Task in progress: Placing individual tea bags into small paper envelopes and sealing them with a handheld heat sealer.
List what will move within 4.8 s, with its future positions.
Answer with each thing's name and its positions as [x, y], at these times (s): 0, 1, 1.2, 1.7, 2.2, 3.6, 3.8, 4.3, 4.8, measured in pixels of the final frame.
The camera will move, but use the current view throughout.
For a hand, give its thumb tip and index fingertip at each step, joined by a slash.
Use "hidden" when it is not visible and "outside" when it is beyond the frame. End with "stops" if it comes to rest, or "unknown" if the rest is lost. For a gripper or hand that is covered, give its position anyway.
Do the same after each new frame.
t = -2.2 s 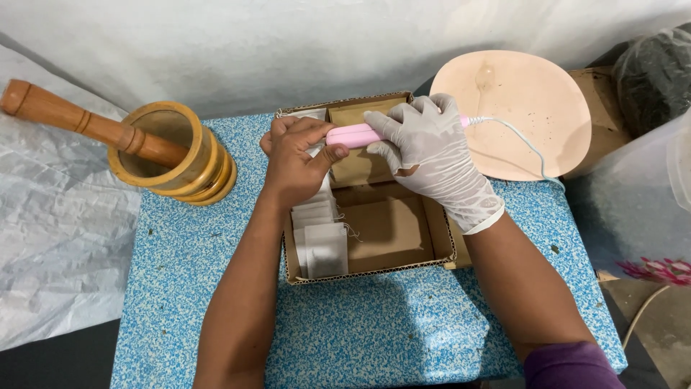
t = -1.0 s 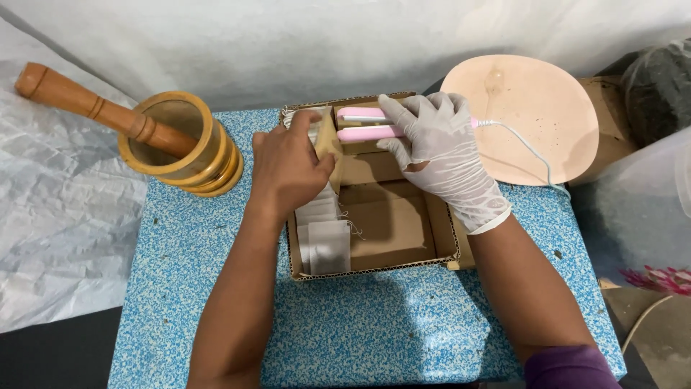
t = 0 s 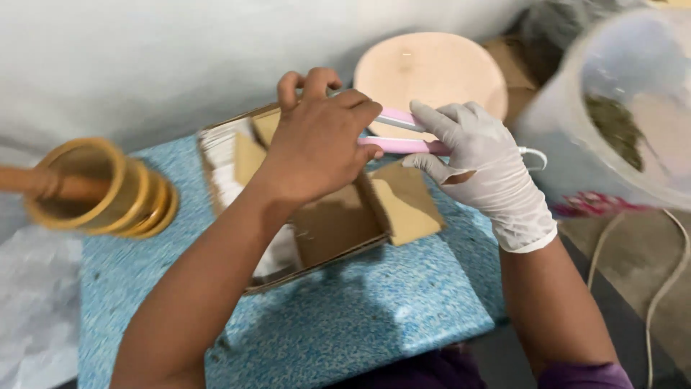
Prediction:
pink handheld heat sealer: [432, 138] [504, 194] [505, 191] [442, 186] stops
brown paper envelope: [249, 160] [249, 160] [249, 160] [249, 160] [252, 172] [287, 139] [293, 148] [292, 138] [286, 139]
left hand: [378, 145]/[365, 130] [450, 182]/[455, 165] [447, 189]/[456, 164] [401, 153]/[390, 129] [249, 180]/[231, 151] [262, 164]/[255, 159] [267, 150]/[270, 142] [276, 146]/[271, 131] [255, 140]/[256, 137]
right hand: [404, 164]/[414, 108] [464, 208]/[483, 171] [462, 202]/[483, 168] [424, 165]/[434, 134] [277, 173]/[265, 142] [310, 126]/[315, 121] [302, 129]/[287, 90] [310, 126]/[307, 125] [307, 121]/[301, 121]

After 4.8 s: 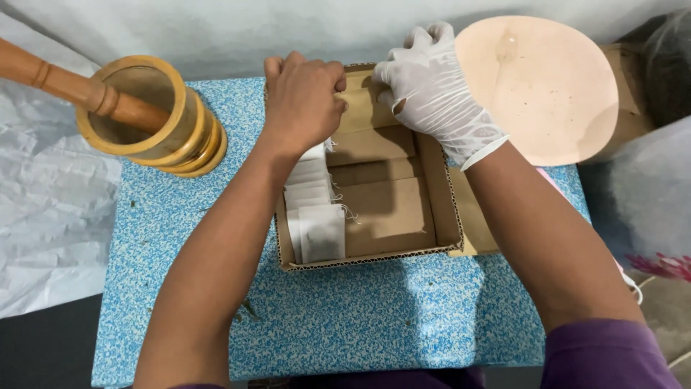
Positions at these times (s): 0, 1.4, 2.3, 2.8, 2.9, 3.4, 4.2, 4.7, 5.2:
left hand: [333, 102]/[335, 99] [310, 145]/[313, 132] [309, 140]/[321, 129] [301, 151]/[319, 145] [298, 151]/[322, 145] [299, 151]/[321, 135] [320, 202]/[315, 189] [309, 226]/[304, 222] [308, 229]/[302, 232]
right hand: [392, 94]/[385, 92] [354, 168]/[332, 159] [372, 161]/[321, 157] [352, 169]/[316, 159] [354, 168]/[325, 164] [363, 160]/[344, 181] [340, 206]/[341, 194] [333, 242]/[337, 217] [336, 243]/[339, 232]

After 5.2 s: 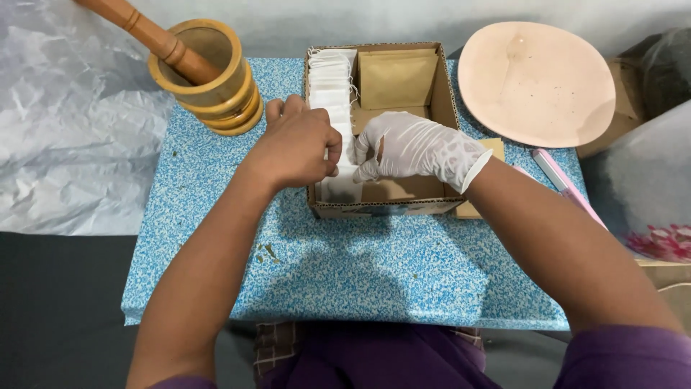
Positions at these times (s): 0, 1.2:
white tea bag: [341, 185] [351, 141]
left hand: [334, 168]/[329, 170] [334, 133]/[339, 123]
right hand: [359, 178]/[361, 172] [365, 137]/[360, 131]

